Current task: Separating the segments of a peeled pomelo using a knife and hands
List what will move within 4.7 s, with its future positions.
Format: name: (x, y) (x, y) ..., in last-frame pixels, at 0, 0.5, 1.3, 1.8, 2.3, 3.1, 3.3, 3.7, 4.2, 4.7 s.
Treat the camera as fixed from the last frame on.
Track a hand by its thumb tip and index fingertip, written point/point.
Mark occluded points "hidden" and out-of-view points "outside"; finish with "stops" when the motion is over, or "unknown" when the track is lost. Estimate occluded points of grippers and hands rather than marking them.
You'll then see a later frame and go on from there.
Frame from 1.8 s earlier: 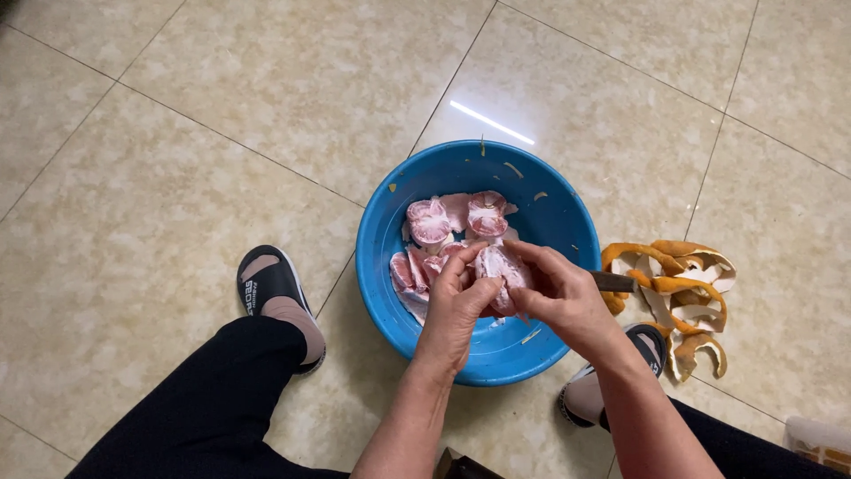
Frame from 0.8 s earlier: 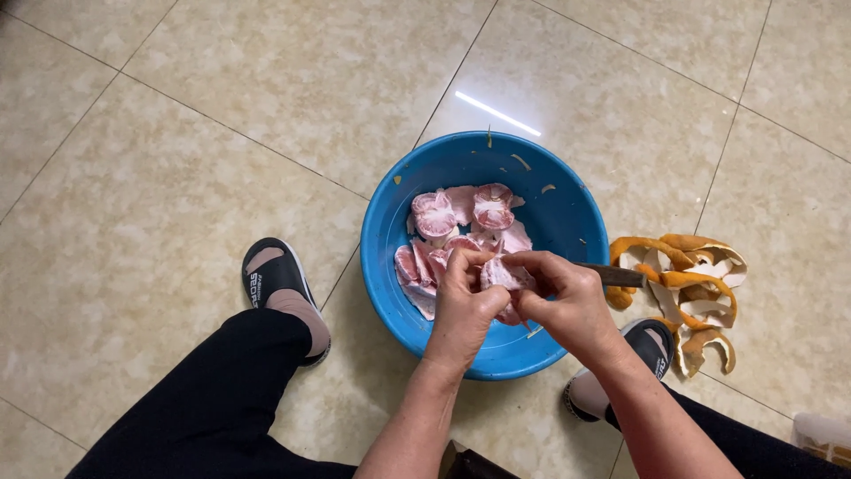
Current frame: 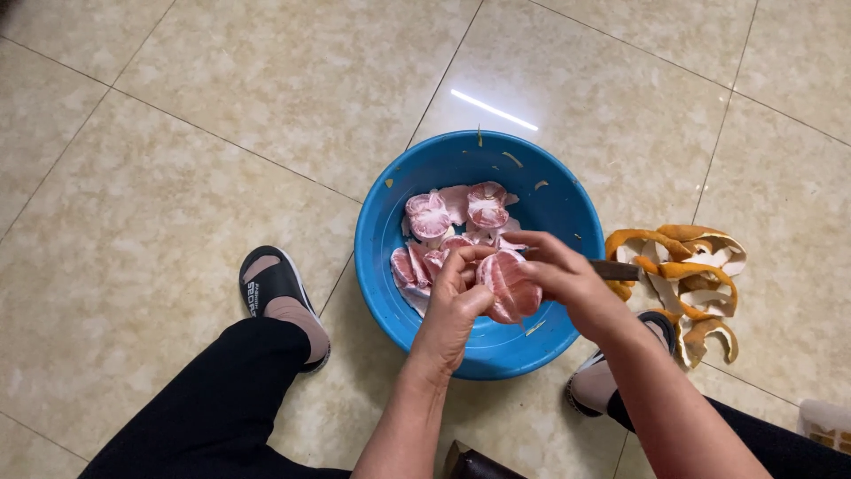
small peeled pomelo section: (507, 285) (499, 284) (431, 279) (425, 265) (428, 261) hidden hidden hidden hidden (413, 296)
large peeled pomelo chunk: (487, 206) (487, 206) (487, 206) (478, 195) (480, 195) (502, 291) (545, 371) outside (511, 385) (494, 393)
left hand: (492, 300)/(495, 251) (490, 264)/(484, 269) (434, 277)/(427, 277) (429, 269)/(410, 250) (436, 262)/(418, 237) (467, 246)/(463, 229) (504, 288)/(478, 249) (561, 363)/(489, 268) (471, 273)/(460, 245) (452, 272)/(506, 262)
right hand: (524, 268)/(506, 237) (516, 240)/(505, 233) (475, 268)/(487, 258) (479, 222)/(508, 197) (470, 222)/(511, 190) (545, 286)/(543, 246) (548, 325)/(549, 285) (557, 354)/(555, 309) (537, 339)/(538, 284) (517, 344)/(521, 274)

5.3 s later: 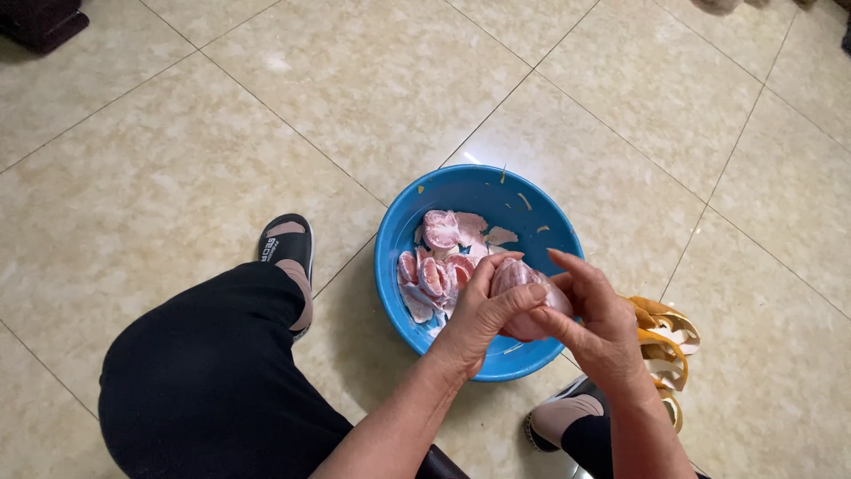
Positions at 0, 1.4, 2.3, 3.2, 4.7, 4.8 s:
large peeled pomelo chunk: (528, 298) (521, 297) (502, 284) (469, 285) (480, 269) (479, 272)
pink pomelo segment: hidden hidden (529, 264) (505, 245) hidden hidden
left hand: (534, 290)/(521, 254) (531, 278)/(514, 257) (535, 300)/(498, 247) (471, 247)/(484, 245) (475, 232)/(464, 236) (478, 236)/(468, 241)
right hand: (534, 315)/(552, 258) (544, 288)/(573, 208) (521, 249)/(518, 260) (489, 266)/(506, 217) (489, 277)/(496, 242) (490, 277)/(496, 242)

